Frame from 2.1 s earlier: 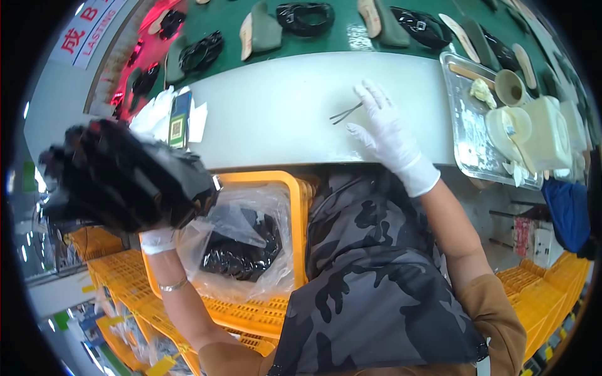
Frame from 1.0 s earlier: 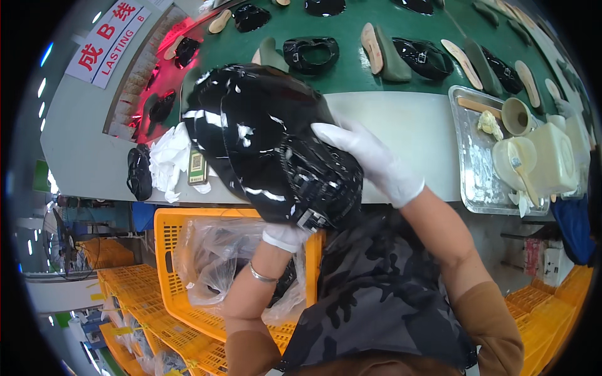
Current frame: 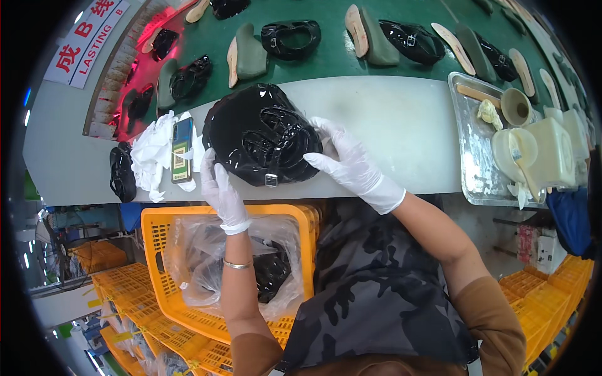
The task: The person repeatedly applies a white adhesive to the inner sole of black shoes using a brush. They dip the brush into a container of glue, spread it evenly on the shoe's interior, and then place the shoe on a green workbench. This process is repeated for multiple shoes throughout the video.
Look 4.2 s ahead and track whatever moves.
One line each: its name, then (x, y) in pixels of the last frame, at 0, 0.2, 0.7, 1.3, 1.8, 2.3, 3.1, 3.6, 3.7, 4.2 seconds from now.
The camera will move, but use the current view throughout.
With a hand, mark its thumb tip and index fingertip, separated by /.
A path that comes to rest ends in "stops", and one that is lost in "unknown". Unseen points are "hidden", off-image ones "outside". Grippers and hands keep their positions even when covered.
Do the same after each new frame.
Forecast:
black shoe upper with mesh lining: hidden (268, 138) (274, 143) (392, 116) (410, 122) (440, 167) (465, 202) (471, 203) (469, 209) (465, 200)
wooden-handled glue brush: (524, 172) (524, 172) (524, 172) (524, 172) (524, 172) (539, 164) (557, 175) (546, 192) (540, 192) (545, 159)
left hand: (219, 165)/(212, 150) (222, 163)/(212, 149) (220, 161)/(209, 147) (390, 166)/(383, 117) (410, 147)/(400, 111) (438, 173)/(437, 143) (464, 196)/(469, 193) (469, 200)/(475, 194) (470, 203)/(475, 198) (466, 199)/(464, 189)
right hand: (306, 156)/(313, 120) (316, 154)/(321, 142) (326, 160)/(335, 166) (436, 164)/(448, 162) (506, 207)/(506, 196) (536, 171)/(543, 164) (544, 166)/(551, 151) (529, 164)/(536, 158) (530, 162)/(538, 155) (547, 159)/(544, 154)

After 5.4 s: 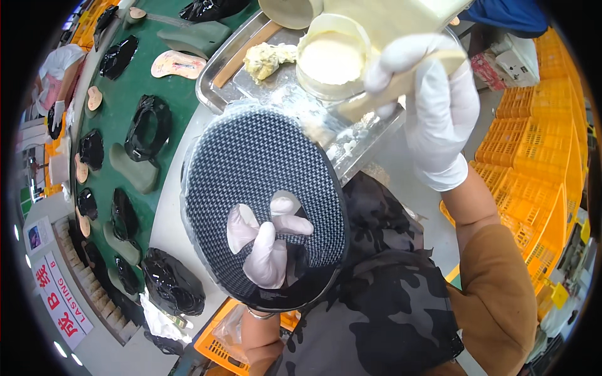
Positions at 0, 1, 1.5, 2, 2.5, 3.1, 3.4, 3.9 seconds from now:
black shoe upper with mesh lining: (265, 207) (231, 188) (232, 192) (242, 209) (244, 210) (249, 135) (260, 165) (261, 207)
wooden-handled glue brush: (388, 92) (414, 70) (407, 79) (445, 105) (429, 92) (436, 43) (426, 37) (413, 44)
left hand: (269, 228)/(245, 196) (231, 191)/(238, 154) (255, 149)/(226, 121) (280, 162)/(249, 148) (276, 180)/(245, 148) (251, 173)/(214, 146) (253, 192)/(231, 154) (252, 227)/(238, 191)
right hand: (431, 58)/(392, 43) (413, 65)/(406, 28) (385, 99)/(396, 48) (438, 101)/(421, 69) (420, 91)/(419, 55) (448, 43)/(452, 34) (435, 35)/(440, 33) (436, 43)/(441, 40)

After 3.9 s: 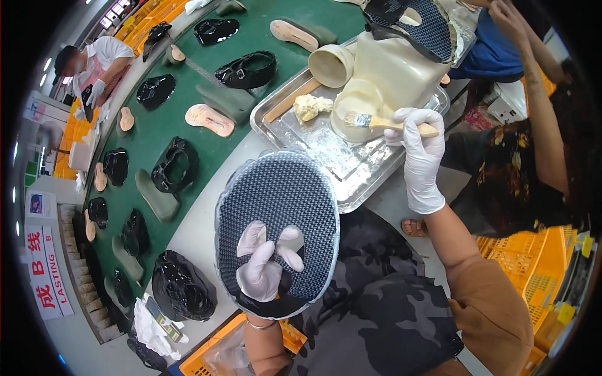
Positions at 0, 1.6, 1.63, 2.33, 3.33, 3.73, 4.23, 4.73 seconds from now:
black shoe upper with mesh lining: (277, 233) (244, 231) (242, 230) (271, 230) (256, 250) (262, 244) (271, 246) (287, 262)
crumpled white wiping cloth: (411, 134) (411, 134) (411, 134) (411, 134) (411, 134) (411, 134) (434, 121) (270, 211)
left hand: (268, 247)/(262, 219) (248, 246)/(228, 228) (249, 246)/(227, 229) (267, 250)/(231, 230) (231, 250)/(228, 225) (241, 260)/(230, 241) (255, 274)/(259, 248) (270, 285)/(289, 254)
right hand: (408, 121)/(413, 118) (443, 146)/(443, 134) (446, 150)/(444, 140) (312, 267)/(301, 215) (325, 277)/(308, 248) (445, 120)/(447, 109) (443, 113)/(445, 111) (274, 207)/(261, 201)

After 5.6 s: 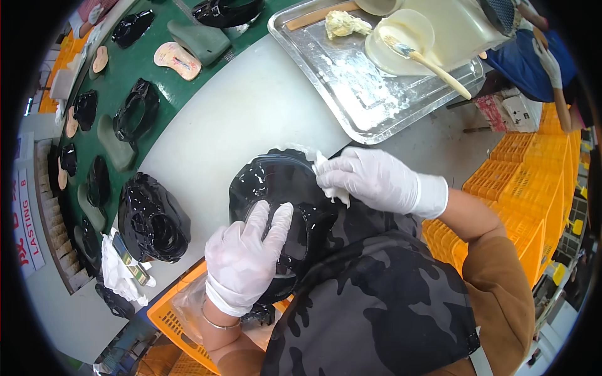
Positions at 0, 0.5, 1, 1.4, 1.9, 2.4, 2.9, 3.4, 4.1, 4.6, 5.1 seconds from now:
black shoe upper with mesh lining: (282, 216) (273, 213) (288, 214) (306, 224) (246, 189) (223, 136) (230, 124) (213, 121) (239, 67) outside outside
crumpled white wiping cloth: (329, 179) (374, 158) (355, 117) (282, 145) (434, 128) (441, 84) (452, 79) (447, 78) stops
left hand: (262, 240)/(282, 208) (242, 256)/(263, 215) (267, 253)/(290, 226) (287, 253)/(313, 232) (217, 227)/(208, 199) (228, 160)/(197, 120) (239, 149)/(201, 112) (222, 142)/(185, 115) (249, 111)/(204, 80) (225, 76)/(220, 74) (225, 79)/(216, 77)
right hand: (341, 192)/(331, 183) (376, 139)/(359, 138) (366, 104)/(357, 88) (282, 134)/(276, 120) (439, 123)/(442, 99) (441, 87)/(448, 72) (447, 80)/(452, 73) (498, 105)/(504, 93) (298, 135)/(319, 50) outside outside

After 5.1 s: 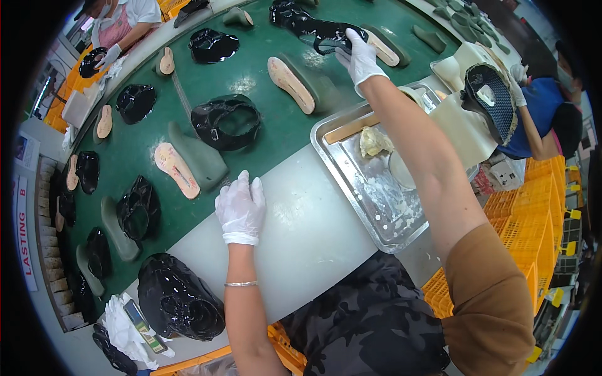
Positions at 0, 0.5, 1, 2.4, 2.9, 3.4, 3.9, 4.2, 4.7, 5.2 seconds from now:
black shoe upper with mesh lining: (327, 36) (313, 55) (325, 85) stops
black shoe upper with crinkled edge: (490, 102) (490, 102) (490, 102) (376, 252) (370, 268) (384, 264) (369, 251) (362, 272) (358, 274) (389, 278)
left hand: (255, 181)/(245, 175) (258, 181)/(247, 174) (250, 177)/(238, 170) (362, 286)/(326, 265) (358, 280)/(327, 272) (336, 268)/(340, 246) (314, 268)/(307, 241) (352, 275)/(299, 247) (290, 268)/(293, 243) (320, 284)/(349, 259)
right hand: (345, 28)/(352, 34) (337, 65)/(319, 59) (354, 103)/(353, 91) (436, 257)/(386, 222) (404, 287)/(376, 259) (407, 279)/(385, 261) (421, 277)/(386, 251) (389, 305)/(380, 287) (405, 302)/(402, 277) (460, 185)/(459, 170)

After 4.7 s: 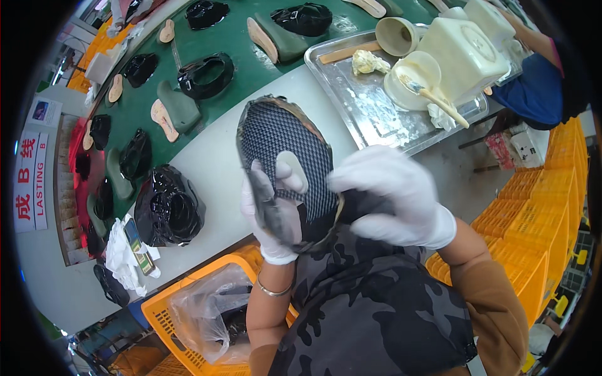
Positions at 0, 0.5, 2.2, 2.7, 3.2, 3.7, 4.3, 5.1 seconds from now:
wooden-handled glue brush: (437, 102) (438, 104) (441, 102) (449, 122) (456, 117) (462, 116) (459, 103) (479, 114)
black shoe upper with crinkled edge: (290, 174) (319, 164) (388, 145) (399, 142) (398, 133) (412, 131) (434, 119) (470, 94)
left hand: (245, 179)/(256, 159) (260, 190)/(295, 167) (374, 156)/(384, 158) (353, 139)/(381, 156) (335, 136)/(364, 157) (344, 135)/(355, 151) (358, 152)/(343, 146) (380, 181)/(336, 120)
right hand: (350, 223)/(337, 180) (452, 117)/(453, 103) (428, 144)/(419, 125) (435, 152)/(429, 131) (446, 138)/(439, 131) (454, 127)/(444, 123) (470, 102)/(456, 96) (478, 124)/(461, 112)

